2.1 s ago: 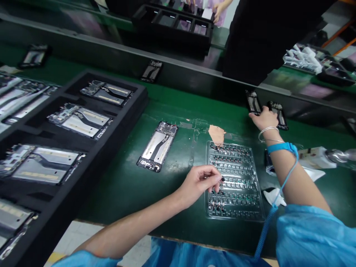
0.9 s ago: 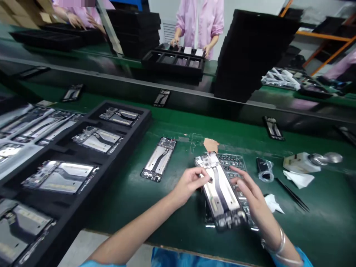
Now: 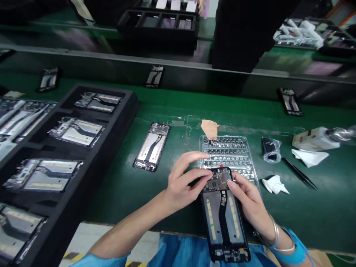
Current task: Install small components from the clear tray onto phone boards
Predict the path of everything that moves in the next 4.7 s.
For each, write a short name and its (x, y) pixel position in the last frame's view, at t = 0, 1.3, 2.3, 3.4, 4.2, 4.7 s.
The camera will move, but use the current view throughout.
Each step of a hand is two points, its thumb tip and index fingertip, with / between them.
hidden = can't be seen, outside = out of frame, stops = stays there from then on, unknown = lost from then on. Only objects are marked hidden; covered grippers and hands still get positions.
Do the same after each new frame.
open phone assembly with black flex cable: (224, 215) (221, 214) (233, 183) (209, 184) (250, 90) (250, 90)
left hand: (207, 175)/(214, 175) (223, 189)/(224, 179) (232, 208)/(242, 171) (206, 167)/(230, 170) (195, 152)/(201, 147) (208, 161)/(211, 157)
right hand: (228, 182)/(222, 182) (225, 178)/(229, 183) (256, 168)/(248, 168) (238, 182)/(237, 162) (253, 105)/(253, 106) (215, 166)/(214, 168)

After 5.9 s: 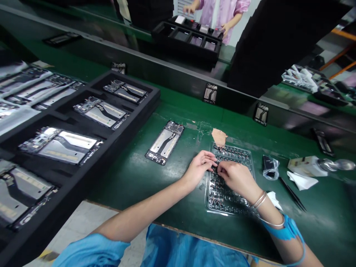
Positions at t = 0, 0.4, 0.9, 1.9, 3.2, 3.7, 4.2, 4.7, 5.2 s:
open phone assembly with black flex cable: (210, 93) (210, 93) (210, 93) (210, 93) (210, 93) (210, 93) (210, 93) (233, 95) (214, 141)
small black component: (216, 168) (221, 171) (221, 179) (230, 208) (225, 180) (223, 180) (219, 165) (214, 159) (209, 152)
left hand: (214, 163)/(215, 158) (226, 173)/(218, 180) (223, 175)/(218, 181) (231, 208)/(229, 215) (230, 180)/(224, 186) (227, 176)/(221, 183) (218, 164)/(218, 172) (213, 158)/(213, 165) (211, 152)/(211, 156)
right hand: (223, 171)/(221, 175) (225, 172)/(223, 174) (234, 179)/(234, 182) (272, 181)/(271, 177) (238, 187)/(236, 187) (231, 191)/(224, 184) (235, 114)/(246, 108) (231, 108)/(240, 105) (225, 168)/(229, 151)

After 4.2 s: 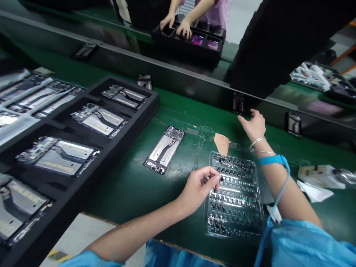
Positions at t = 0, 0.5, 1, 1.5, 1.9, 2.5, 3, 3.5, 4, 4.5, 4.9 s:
open phone assembly with black flex cable: (239, 103) (238, 100) (216, 160) outside (254, 260) (257, 253) (253, 248) (242, 242) (234, 248) (262, 211) (261, 236)
small black component: (221, 178) (216, 170) (211, 163) (229, 185) (227, 189) hidden hidden hidden hidden hidden hidden
left hand: (221, 176)/(220, 185) (215, 169)/(215, 176) (212, 163)/(213, 167) (230, 188)/(229, 192) (224, 188)/(228, 190) (223, 200)/(231, 204) (234, 200)/(230, 187) (234, 207)/(234, 199) (230, 200)/(228, 199) (231, 221)/(250, 190) (224, 195)/(262, 215)
right hand: (239, 118)/(251, 112) (234, 111)/(244, 107) (228, 180)/(233, 161) (245, 199)/(239, 185) (236, 204)/(229, 191) (236, 205)/(230, 196) (238, 198)/(232, 188) (234, 197)/(238, 205) (232, 200)/(236, 208) (257, 190)/(246, 184) (257, 204)/(254, 211)

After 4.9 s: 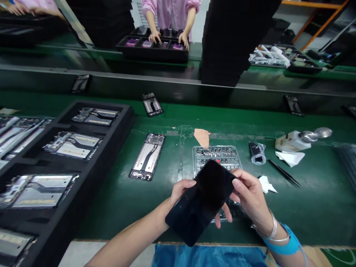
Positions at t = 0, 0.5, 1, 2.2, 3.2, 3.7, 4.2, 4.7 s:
open phone assembly with black flex cable: (201, 202) (203, 198) (195, 186) (220, 116) stops
small black component: hidden hidden hidden (204, 151) (205, 174) (208, 177) (217, 188) (216, 189)
left hand: (197, 181)/(235, 188) (197, 182)/(233, 188) (189, 162)/(183, 144) (195, 162)/(195, 156) (203, 172)/(203, 180) (206, 177)/(207, 182) (216, 190)/(216, 196) (214, 188)/(215, 196)
right hand: (232, 181)/(232, 188) (231, 180)/(232, 187) (204, 217)/(202, 178) (206, 153)/(203, 153) (206, 177)/(206, 175) (210, 178)/(212, 180) (231, 181)/(231, 184) (261, 165)/(261, 163)

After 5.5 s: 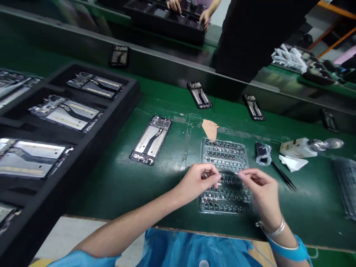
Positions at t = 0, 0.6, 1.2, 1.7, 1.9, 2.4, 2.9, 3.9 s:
open phone assembly with black flex cable: (200, 95) (200, 95) (200, 95) (208, 95) (212, 93) (211, 157) (224, 182) (214, 179)
small black component: (221, 177) (219, 178) (218, 170) (214, 166) (215, 166) (203, 153) (211, 164) (213, 166)
crumpled white wipe: (267, 185) (267, 185) (267, 185) (267, 185) (267, 185) (267, 185) (268, 183) (238, 166)
left hand: (222, 177)/(220, 184) (221, 175)/(217, 181) (218, 168)/(216, 175) (215, 164)/(213, 171) (216, 165)/(214, 171) (202, 152)/(201, 156) (210, 163)/(206, 168) (213, 164)/(211, 171)
right hand: (241, 175)/(241, 173) (226, 185)/(221, 181) (214, 112)/(224, 101) (210, 109)/(217, 98) (216, 104)/(222, 94) (225, 184)/(227, 166) (270, 183)/(269, 180) (243, 175)/(240, 164)

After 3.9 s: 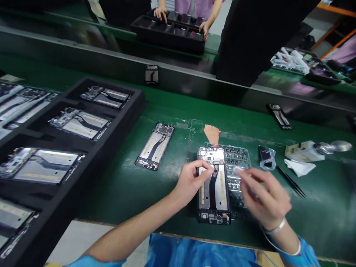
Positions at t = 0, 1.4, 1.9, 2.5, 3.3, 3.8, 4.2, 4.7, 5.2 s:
open phone assembly with black flex cable: (213, 185) (227, 198) (226, 218) (231, 216) (222, 209) (221, 210) (221, 213) stops
small black component: (215, 171) (227, 183) (219, 176) hidden hidden hidden hidden hidden hidden
crumpled white wipe: (239, 171) (279, 188) stops
left hand: (214, 169)/(213, 176) (224, 182)/(224, 186) (216, 176)/(220, 177) (217, 180)/(223, 180) (228, 190)/(225, 183) (225, 188)/(225, 185) (224, 186)/(227, 184) (225, 187)/(225, 186) (225, 186)/(223, 180)
right hand: (245, 180)/(241, 169) (237, 176)/(230, 168) (229, 183)/(223, 175) (230, 181)/(224, 175) (226, 182)/(229, 186) (227, 182)/(229, 187) (226, 182)/(229, 190) (225, 184)/(229, 191) (230, 182)/(232, 189)

